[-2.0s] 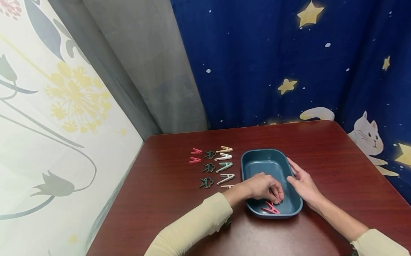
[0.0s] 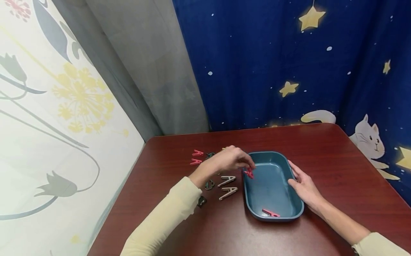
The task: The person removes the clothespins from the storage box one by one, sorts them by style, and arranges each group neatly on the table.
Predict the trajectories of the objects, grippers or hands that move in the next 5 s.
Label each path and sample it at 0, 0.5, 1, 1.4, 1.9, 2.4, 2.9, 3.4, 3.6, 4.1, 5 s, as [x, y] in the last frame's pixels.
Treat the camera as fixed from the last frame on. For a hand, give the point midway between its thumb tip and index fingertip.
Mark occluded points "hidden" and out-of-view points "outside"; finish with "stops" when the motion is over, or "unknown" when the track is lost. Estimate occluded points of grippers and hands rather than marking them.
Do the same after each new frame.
red plastic clothespin: [249, 173] [216, 152] [192, 151] [193, 166] [195, 171] [195, 173] stops
left hand: [249, 168] [210, 147] [184, 148] [185, 163] [187, 168] [187, 171] [185, 170] [185, 171] [185, 170] [174, 146] [242, 149]

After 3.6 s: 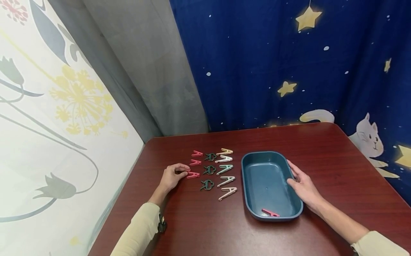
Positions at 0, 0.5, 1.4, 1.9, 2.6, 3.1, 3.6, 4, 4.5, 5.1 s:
red plastic clothespin: [270, 213] [270, 213] [270, 213] [270, 213] [270, 213] [272, 215] [273, 214] [273, 215] [272, 215] [279, 211]
left hand: [184, 171] [173, 147] [241, 149] [264, 177] [273, 203] [270, 213] [269, 216] [270, 215] [270, 218] [275, 210]

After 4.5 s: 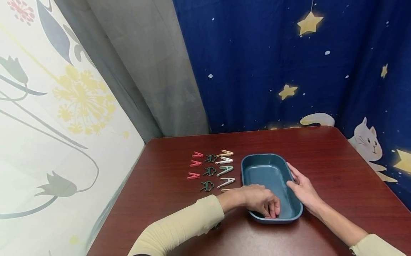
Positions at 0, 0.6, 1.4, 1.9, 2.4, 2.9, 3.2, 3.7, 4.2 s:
red plastic clothespin: [272, 216] [278, 213] [265, 187] [234, 163] [204, 165] [194, 182] [193, 186] stops
left hand: [270, 219] [275, 211] [261, 184] [227, 159] [195, 163] [185, 178] [184, 183] stops

